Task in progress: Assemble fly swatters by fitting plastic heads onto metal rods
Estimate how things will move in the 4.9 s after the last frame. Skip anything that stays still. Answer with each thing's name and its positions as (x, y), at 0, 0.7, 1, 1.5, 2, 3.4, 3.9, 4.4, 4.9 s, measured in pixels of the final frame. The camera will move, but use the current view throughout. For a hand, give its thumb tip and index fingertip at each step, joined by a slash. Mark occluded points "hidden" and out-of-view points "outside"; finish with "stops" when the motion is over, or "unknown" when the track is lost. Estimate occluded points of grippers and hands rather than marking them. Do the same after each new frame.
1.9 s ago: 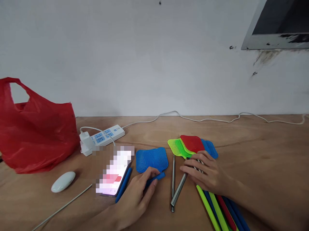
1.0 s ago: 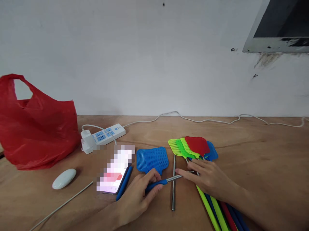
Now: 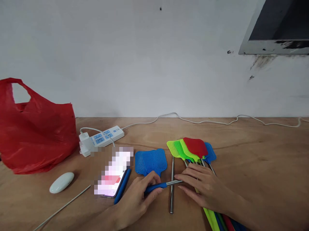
telescopic metal rod: (176, 182) (184, 175) (183, 175) (183, 176) (183, 176) (185, 170) (185, 168) (193, 169) (191, 168)
blue handle grip: (156, 187) (159, 190) (160, 191) (160, 191) (160, 191) (162, 180) (162, 177) (201, 208) (204, 209)
left hand: (161, 189)/(160, 189) (145, 171)/(147, 173) (136, 170)/(135, 175) (140, 171)/(137, 174) (140, 173)/(137, 178) (147, 183)/(158, 177) (147, 184)/(154, 177) (147, 176)/(151, 166) (153, 185)/(159, 176)
right hand: (182, 184)/(176, 180) (191, 169)/(185, 170) (192, 169)/(184, 170) (191, 171)/(182, 171) (190, 171)/(183, 172) (193, 167)/(186, 166) (192, 166)/(185, 162) (192, 167)/(188, 167) (193, 168)/(184, 166)

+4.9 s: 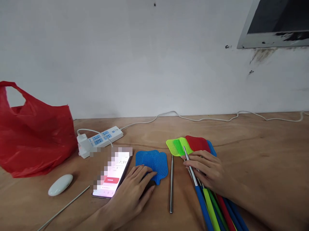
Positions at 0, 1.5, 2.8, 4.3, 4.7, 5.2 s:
telescopic metal rod: (190, 167) (195, 170) (196, 203) (181, 168) (181, 172) (173, 183)
blue handle grip: (204, 208) (215, 207) (227, 221) (162, 187) (161, 189) (150, 199)
blue swatter head: (157, 165) (154, 169) (154, 173) (206, 141) (213, 147) (207, 159)
left hand: (152, 185)/(159, 175) (155, 185)/(148, 167) (149, 175)/(144, 153) (160, 192)/(161, 193) (159, 191)/(161, 200) (161, 196)/(159, 202)
right hand: (192, 166)/(183, 164) (190, 162)/(187, 161) (184, 195)/(184, 197) (192, 159)/(184, 157) (195, 160)/(188, 162) (188, 169)/(182, 173)

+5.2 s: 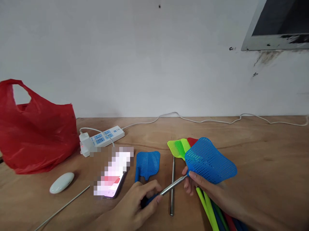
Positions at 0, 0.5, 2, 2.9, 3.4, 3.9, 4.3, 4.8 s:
telescopic metal rod: (174, 185) (181, 181) (194, 172) (201, 182) stops
blue handle grip: (150, 200) (150, 201) (169, 199) (216, 215) (210, 216) stops
blue swatter head: (210, 161) (223, 153) (231, 146) (188, 150) (193, 150) stops
telescopic metal rod: (173, 187) (173, 187) (173, 187) (173, 187) (173, 187) (173, 187) (175, 191) (184, 190)
blue handle grip: (137, 173) (137, 173) (137, 173) hidden hidden (143, 185) (146, 184) (154, 196)
left hand: (162, 197)/(160, 203) (163, 197)/(159, 205) (157, 194)/(163, 185) (147, 177)/(147, 182) (148, 180)/(149, 186) (148, 180)/(146, 181) (149, 182)/(143, 190) (157, 200)/(150, 205)
right hand: (190, 171)/(184, 175) (205, 159)/(200, 164) (199, 161)/(194, 167) (191, 163)/(204, 177) (192, 164)/(197, 171) (189, 195)/(171, 185) (188, 200)/(172, 197) (184, 200)/(190, 202)

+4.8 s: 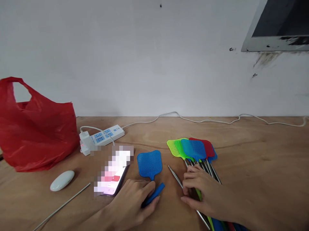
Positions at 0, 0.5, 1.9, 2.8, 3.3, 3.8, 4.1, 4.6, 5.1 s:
telescopic metal rod: (183, 188) (188, 195) (190, 167) (189, 179) (217, 161) (203, 153) (200, 155) (195, 153) (188, 189)
blue handle grip: (154, 194) (155, 194) (157, 191) (159, 194) (201, 187) (196, 187) (195, 190) (208, 196) (245, 211)
blue swatter head: (150, 164) (150, 164) (150, 164) (150, 164) (151, 163) (156, 174) (158, 182) (157, 184) (152, 169)
left hand: (157, 198)/(150, 203) (157, 197)/(149, 201) (159, 197)/(151, 199) (162, 200)/(153, 201) (154, 184)/(156, 168) (153, 192)/(155, 170) (158, 202)/(153, 176) (157, 205)/(156, 169) (153, 181)/(151, 160)
right hand: (183, 198)/(189, 200) (189, 194)/(185, 190) (197, 157)/(191, 165) (184, 183)/(180, 181) (209, 161)/(206, 166) (196, 164)/(194, 173) (193, 166)/(193, 175) (194, 159)/(186, 159) (200, 197)/(187, 191)

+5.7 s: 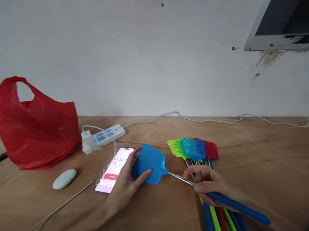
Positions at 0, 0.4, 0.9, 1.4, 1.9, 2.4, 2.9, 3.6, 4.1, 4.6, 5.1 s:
telescopic metal rod: (186, 182) (186, 185) (186, 170) (182, 169) (176, 174) stops
blue handle grip: (240, 208) (239, 214) (222, 210) (193, 206) (192, 209) stops
blue swatter head: (149, 164) (151, 167) (165, 146) (174, 142) (161, 149) stops
red fly swatter: (211, 150) (211, 150) (211, 150) (211, 150) (211, 150) (211, 149) (205, 135) (185, 139) (176, 146) stops
blue fly swatter: hidden hidden hidden hidden hidden hidden hidden (211, 148) (211, 148) (219, 151) (206, 127)
blue handle grip: hidden hidden hidden hidden hidden hidden hidden hidden hidden (234, 212) (222, 197)
left hand: (149, 168)/(143, 149) (150, 169)/(145, 149) (149, 171)/(146, 149) (154, 180)/(156, 161) (155, 187)/(161, 168) (155, 187)/(161, 169) (155, 186)/(162, 168) (155, 186)/(162, 168) (155, 186)/(163, 168) (155, 186)/(162, 169) (155, 187)/(162, 170)
right hand: (193, 188)/(183, 182) (194, 194)/(183, 189) (190, 175)/(187, 179) (187, 176)/(177, 174) (193, 165)/(188, 170) (211, 172)/(209, 169) (209, 159)/(208, 156) (197, 164)/(193, 163) (208, 165)/(206, 163) (222, 172)/(216, 167) (208, 149)/(210, 148)

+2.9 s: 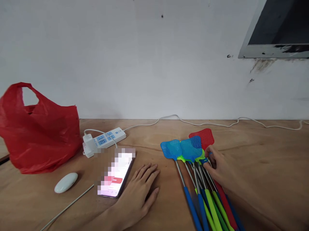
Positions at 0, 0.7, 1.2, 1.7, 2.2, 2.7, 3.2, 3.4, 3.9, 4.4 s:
red fly swatter: (203, 138) (185, 142) (177, 149) stops
blue fly swatter: hidden (209, 151) (209, 151) (217, 153) (205, 130) (210, 152) (195, 144) (205, 153) (211, 169) (217, 149)
blue handle grip: hidden hidden hidden (232, 212) (220, 198) (157, 176) (154, 179) (155, 186) (152, 202) (150, 194)
left hand: (156, 188)/(163, 171) (156, 188)/(163, 171) (156, 188)/(164, 170) (156, 188)/(162, 172) (156, 189)/(162, 173) (155, 180)/(160, 178) (155, 182)/(154, 188) (157, 187)/(155, 195) (164, 199)/(161, 204) (163, 190)/(156, 199)
right hand: (208, 161)/(207, 159) (197, 166)/(192, 166) (207, 167)/(205, 166) (220, 173)/(215, 169) (207, 152)/(209, 151) (189, 171)/(181, 158) (191, 169)/(185, 173) (189, 169)/(183, 171) (184, 180)/(182, 181) (195, 162)/(194, 161)

